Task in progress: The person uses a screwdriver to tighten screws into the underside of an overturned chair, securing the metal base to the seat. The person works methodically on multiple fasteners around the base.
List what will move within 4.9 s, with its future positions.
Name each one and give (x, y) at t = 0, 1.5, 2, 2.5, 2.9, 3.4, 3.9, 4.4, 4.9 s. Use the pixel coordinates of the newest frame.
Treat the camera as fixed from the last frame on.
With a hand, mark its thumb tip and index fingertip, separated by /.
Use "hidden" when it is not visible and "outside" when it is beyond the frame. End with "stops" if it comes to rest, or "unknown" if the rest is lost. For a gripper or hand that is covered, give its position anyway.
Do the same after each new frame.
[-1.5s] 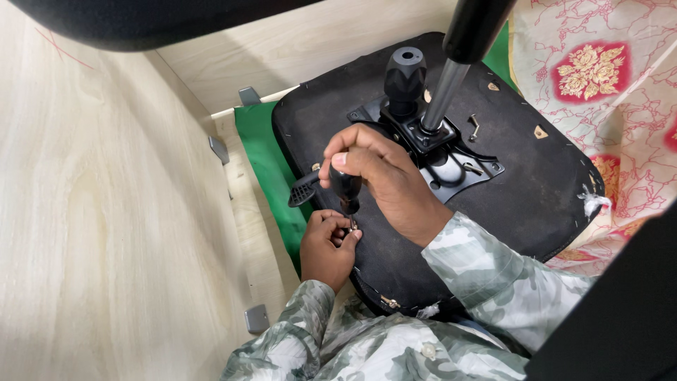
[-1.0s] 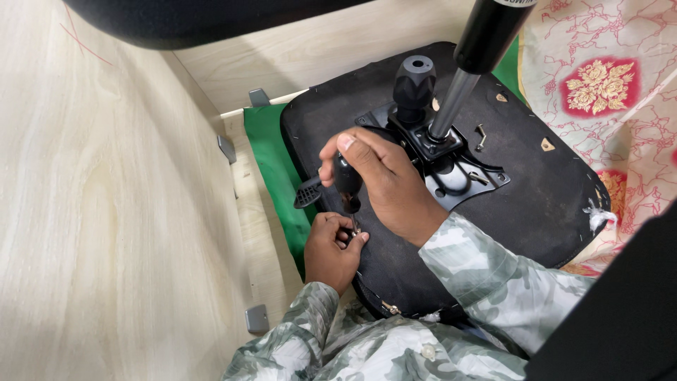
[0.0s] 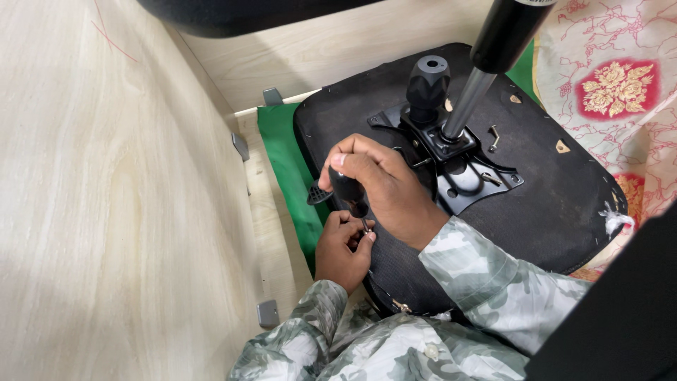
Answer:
black-handled screwdriver: (351, 194) (358, 188) (357, 190) (361, 187) (364, 184) (365, 186) (362, 194) (348, 201) (360, 191)
left hand: (374, 237)/(370, 223) (375, 238)/(365, 226) (374, 236)/(361, 234) (371, 236)/(366, 230) (371, 237)/(369, 228) (371, 237)/(368, 226) (375, 239)/(367, 229) (371, 239)/(361, 233) (370, 240)/(370, 227)
right hand: (342, 157)/(332, 176) (352, 141)/(338, 167) (355, 155)/(330, 170) (364, 148)/(340, 161) (368, 137)/(342, 160) (361, 148)/(354, 150) (358, 160)/(341, 171) (344, 167)/(327, 184) (353, 145)/(339, 175)

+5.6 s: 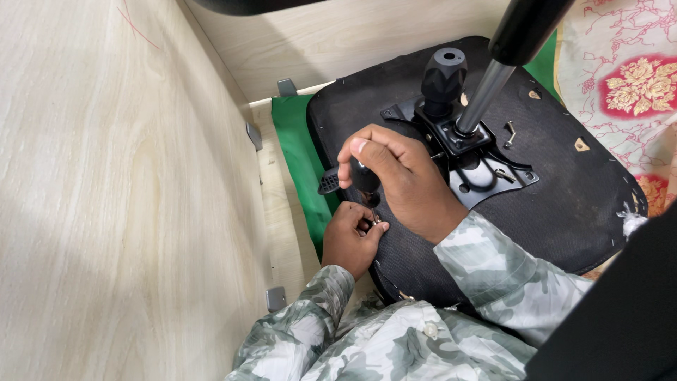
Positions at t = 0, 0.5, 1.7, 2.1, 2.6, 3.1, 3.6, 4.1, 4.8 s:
black-handled screwdriver: (367, 184) (377, 175) (373, 173) (385, 173) (383, 175) (373, 172) (371, 171) (368, 178) (373, 177)
right hand: (358, 144)/(342, 166) (374, 134)/(367, 141) (371, 122)/(352, 148) (384, 137)/(370, 147) (383, 142)/(379, 139) (372, 136)/(358, 142) (374, 129)/(358, 141) (363, 141)/(359, 145) (370, 133)/(356, 154)

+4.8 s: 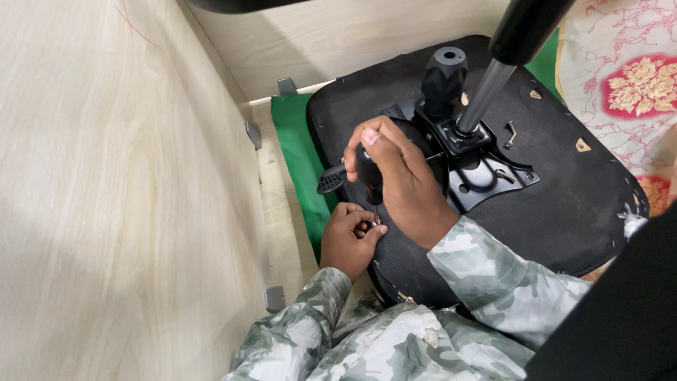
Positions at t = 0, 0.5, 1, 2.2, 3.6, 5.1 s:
right hand: (369, 134)/(354, 155) (373, 154)/(356, 164) (383, 139)/(362, 160) (362, 140)/(344, 167) (376, 161)/(357, 166) (375, 136)/(362, 150)

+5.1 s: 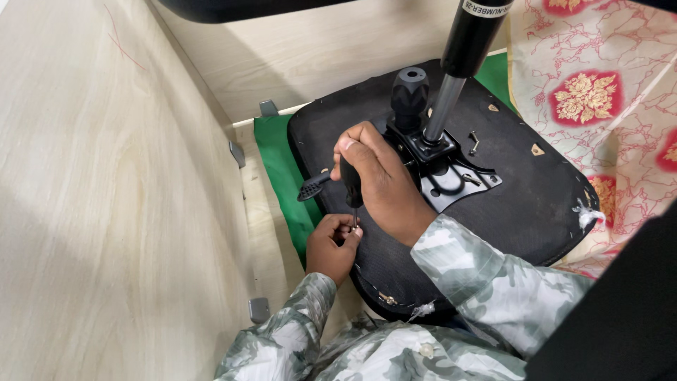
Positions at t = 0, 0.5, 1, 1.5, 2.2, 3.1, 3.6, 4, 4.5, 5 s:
black-handled screwdriver: (352, 185) (344, 184) (348, 180) (346, 183) (346, 184) (357, 175) (350, 177) (332, 192) (353, 188) (354, 183)
right hand: (349, 142)/(338, 155) (342, 140)/(327, 167) (340, 149)/(334, 152) (351, 147)/(328, 162) (344, 146)/(336, 152) (366, 128)/(341, 152) (354, 130)/(335, 163) (321, 157)/(317, 172) (351, 150)/(341, 173) (352, 150)/(341, 155)

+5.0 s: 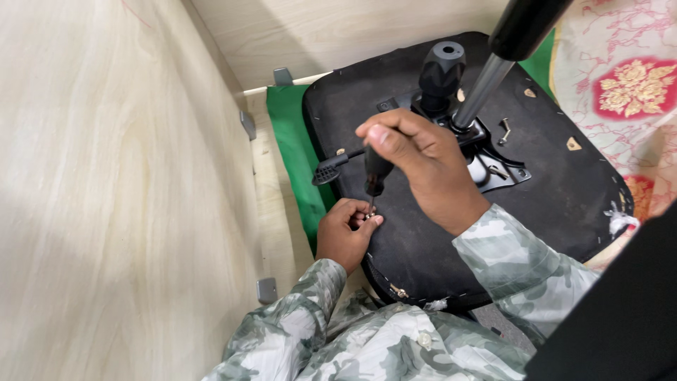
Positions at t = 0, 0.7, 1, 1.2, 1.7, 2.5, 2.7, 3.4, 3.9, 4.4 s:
black-handled screwdriver: (377, 170) (369, 180) (378, 175) (367, 180) (375, 170) (376, 165) (382, 163) (373, 167) (365, 174) (374, 172)
right hand: (377, 134)/(364, 139) (361, 146)/(353, 157) (376, 138)/(369, 138) (362, 148)/(347, 149) (385, 123)/(362, 141) (383, 120)/(357, 132) (393, 115)/(371, 137) (387, 116)/(357, 149) (362, 137)/(350, 143) (380, 131)/(359, 143)

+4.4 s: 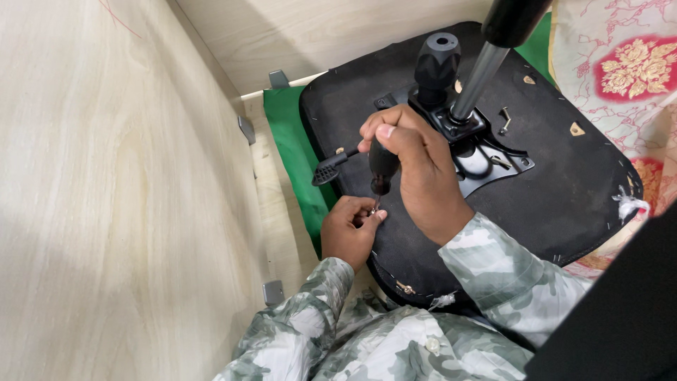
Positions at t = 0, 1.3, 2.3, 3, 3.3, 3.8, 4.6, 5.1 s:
black-handled screwdriver: (382, 168) (376, 168) (375, 163) (378, 155) (382, 163) (385, 158) (387, 156) (371, 168)
right hand: (388, 127)/(367, 140) (373, 126)/(363, 137) (370, 124)/(364, 138) (386, 110)/(367, 124) (383, 131)/(372, 137) (399, 118)/(369, 121) (405, 106)/(382, 118) (369, 125)/(357, 140)

